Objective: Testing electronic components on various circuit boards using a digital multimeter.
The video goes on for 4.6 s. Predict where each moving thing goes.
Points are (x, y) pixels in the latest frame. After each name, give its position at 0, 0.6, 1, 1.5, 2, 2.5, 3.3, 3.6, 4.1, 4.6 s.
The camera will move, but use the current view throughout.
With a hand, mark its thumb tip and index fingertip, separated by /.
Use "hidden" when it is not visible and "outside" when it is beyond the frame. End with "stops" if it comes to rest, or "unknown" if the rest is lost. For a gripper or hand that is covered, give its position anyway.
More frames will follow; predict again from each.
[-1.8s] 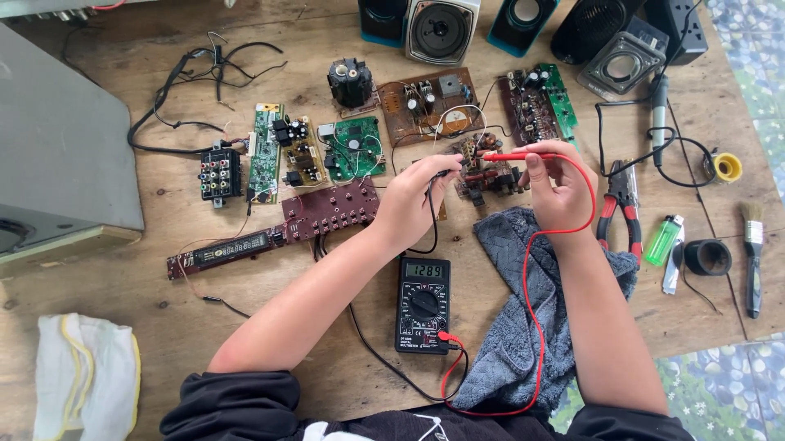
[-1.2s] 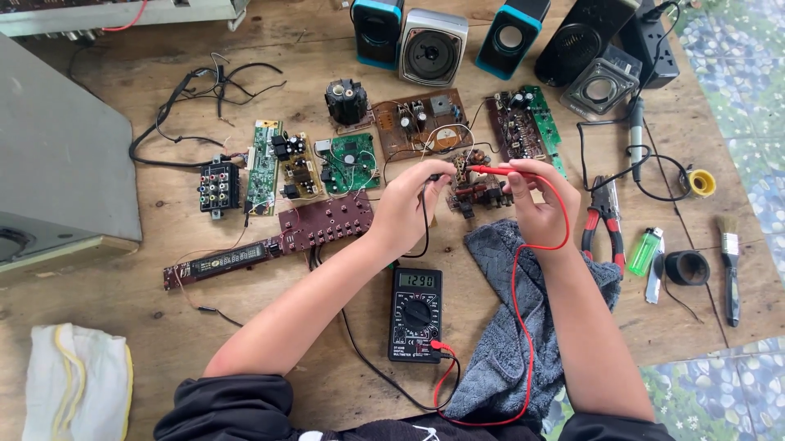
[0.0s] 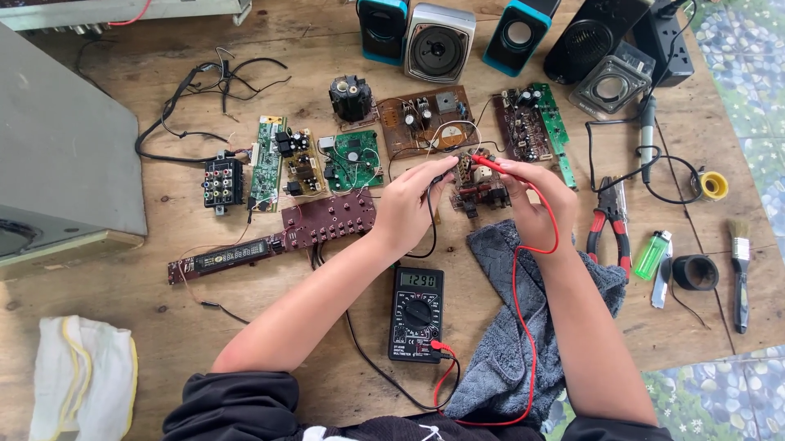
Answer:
red multimeter probe: (494, 167) (492, 167) (493, 168) (491, 168) (491, 169) (483, 181) (492, 179) (494, 178) stops
right hand: (499, 171)/(498, 167) (497, 173)/(495, 172) (497, 174)/(494, 174) (496, 175)/(493, 174) (499, 177)/(496, 171) (486, 189)/(485, 182) (504, 186)/(498, 178) (509, 180)/(503, 175) (507, 179)/(501, 171) (518, 178)/(511, 168)

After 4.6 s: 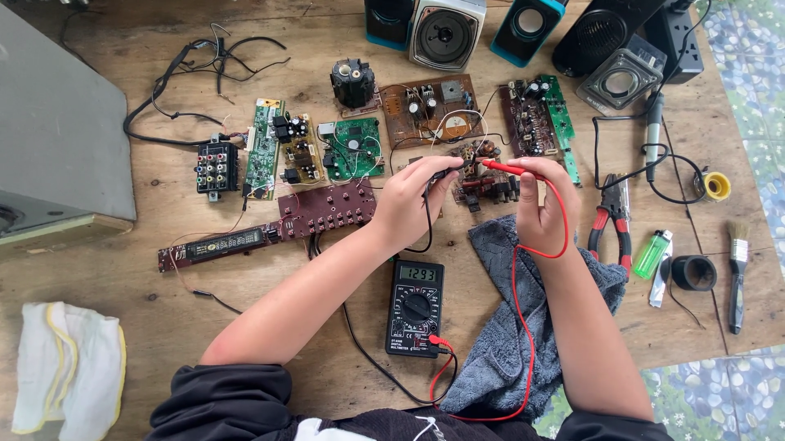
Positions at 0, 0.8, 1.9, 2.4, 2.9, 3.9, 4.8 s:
right hand: (526, 172)/(518, 161) (512, 174)/(507, 168) (509, 176)/(505, 168) stops

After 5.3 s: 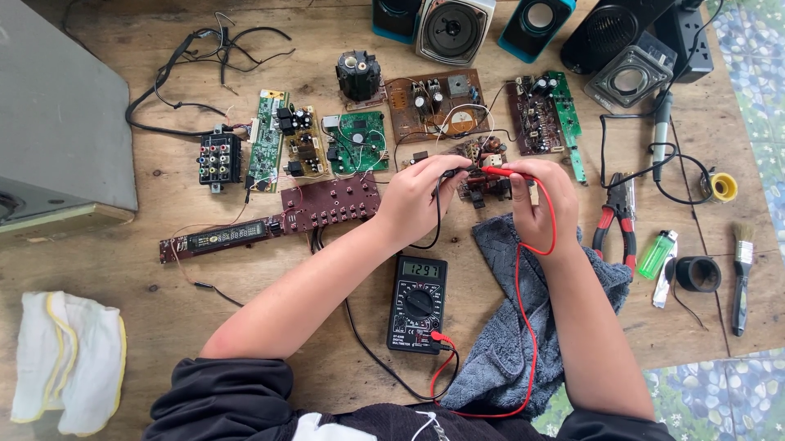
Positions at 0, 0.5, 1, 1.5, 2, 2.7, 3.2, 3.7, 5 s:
red multimeter probe: (504, 172) (504, 172) (504, 172) (506, 174) (468, 200) (455, 197) (441, 226) (425, 236) (435, 218)
black multimeter probe: (453, 173) (453, 172) (452, 173) (437, 157) (386, 205) (388, 203) (387, 199) (400, 199) (396, 197)
left hand: (465, 171)/(470, 166) (465, 171)/(470, 167) (464, 171)/(469, 166) (453, 155)/(462, 146) (400, 205)/(400, 199) (395, 202)/(405, 189) (396, 198)/(404, 182) (409, 200)/(421, 176) (403, 194)/(407, 206)
right hand: (513, 174)/(509, 167) (512, 175)/(509, 166) (513, 174)/(509, 166) (521, 180)/(517, 171) (482, 201)/(474, 192) (469, 197)/(460, 192) (447, 232)/(439, 225) (435, 262)/(421, 256) (438, 227)/(430, 222)

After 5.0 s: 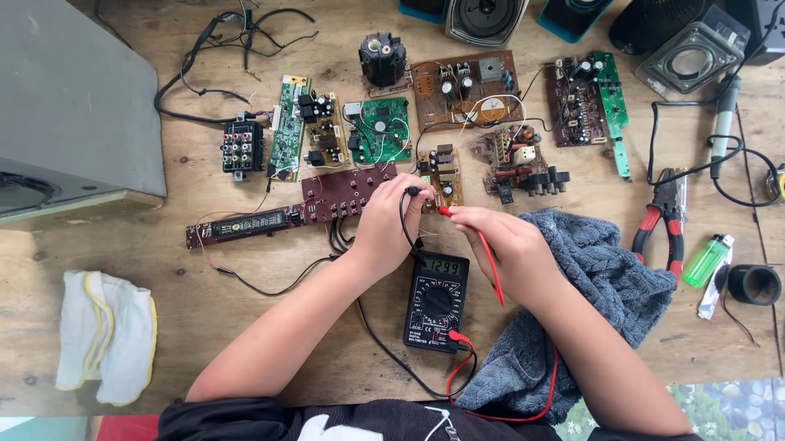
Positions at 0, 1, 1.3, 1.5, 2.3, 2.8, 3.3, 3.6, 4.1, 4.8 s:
red multimeter probe: (456, 217) (456, 196) (459, 195) (461, 195) (461, 199) (456, 202) (458, 204) (457, 204) (455, 209) (456, 213)
right hand: (459, 226)/(451, 221) (464, 189)/(461, 191) (473, 183)/(474, 186) (482, 181)/(478, 187) (478, 192)/(476, 194) (466, 199)/(467, 200) (470, 203)/(470, 201) (472, 202)/(468, 202) (459, 211)/(456, 206) (461, 218)/(460, 212)

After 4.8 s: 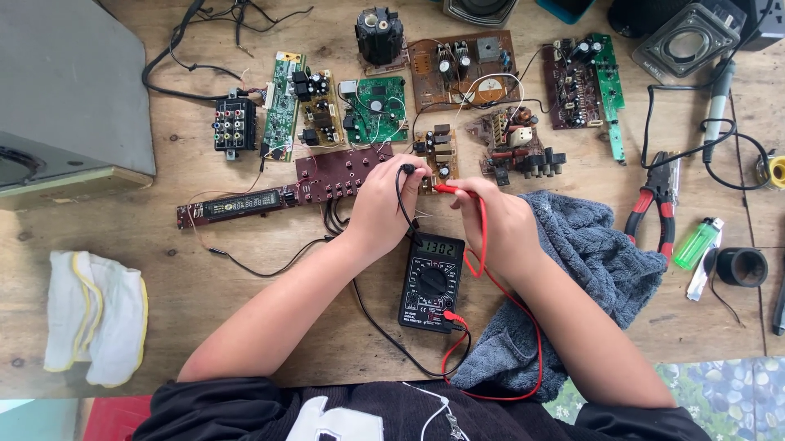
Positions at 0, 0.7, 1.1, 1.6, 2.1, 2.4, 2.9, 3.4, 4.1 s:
red multimeter probe: (454, 189) (471, 179) stops
right hand: (460, 194)/(458, 188) (480, 185)/(479, 178) (474, 178)/(471, 166) stops

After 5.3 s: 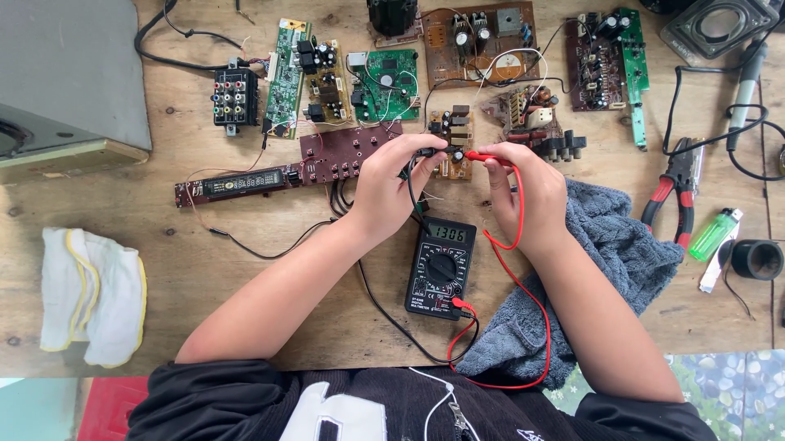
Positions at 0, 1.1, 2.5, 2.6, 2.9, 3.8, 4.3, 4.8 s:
red multimeter probe: (486, 157) (493, 153) (491, 145) (492, 147) (493, 150) (486, 148) (486, 149) (506, 141)
right hand: (489, 159)/(487, 150) (505, 155)/(502, 141) (506, 149)/(501, 134) (508, 148)/(502, 134) (516, 153)/(509, 139) (503, 156)/(491, 142) (504, 156)/(490, 141) (526, 148)/(513, 137)

